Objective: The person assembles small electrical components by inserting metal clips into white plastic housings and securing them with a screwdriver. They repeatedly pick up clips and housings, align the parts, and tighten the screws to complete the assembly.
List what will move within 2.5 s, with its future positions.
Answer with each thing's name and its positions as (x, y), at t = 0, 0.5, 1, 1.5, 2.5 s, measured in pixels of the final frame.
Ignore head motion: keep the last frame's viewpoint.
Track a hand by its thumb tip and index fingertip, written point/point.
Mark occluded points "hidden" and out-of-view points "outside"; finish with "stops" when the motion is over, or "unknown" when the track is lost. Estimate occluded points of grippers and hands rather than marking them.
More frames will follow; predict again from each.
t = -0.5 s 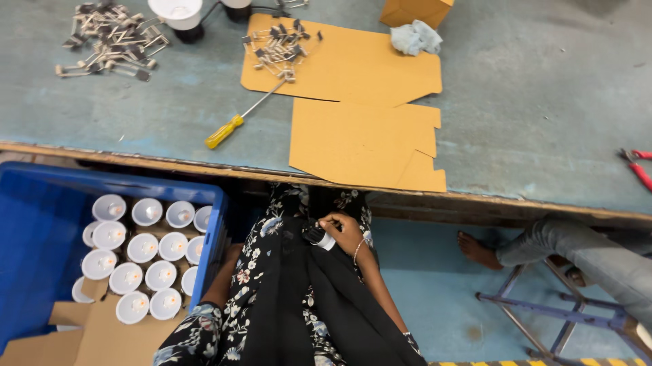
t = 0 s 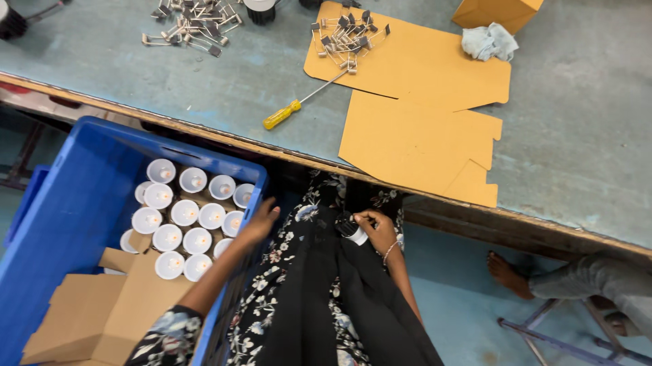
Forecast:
yellow-handled screwdriver: (295, 106) (295, 106) (293, 116) (258, 99) (226, 111)
white light housing with black heatsink: (351, 230) (347, 232) (350, 233) (350, 236) (384, 161)
left hand: (280, 208)/(273, 196) (300, 220)/(296, 205) (288, 129)/(275, 113) (243, 91)/(239, 84) (148, 81)/(229, 123)
right hand: (357, 218)/(355, 217) (353, 221)/(352, 218) (354, 222)/(357, 222) (354, 224)/(357, 224) (384, 179)/(393, 181)

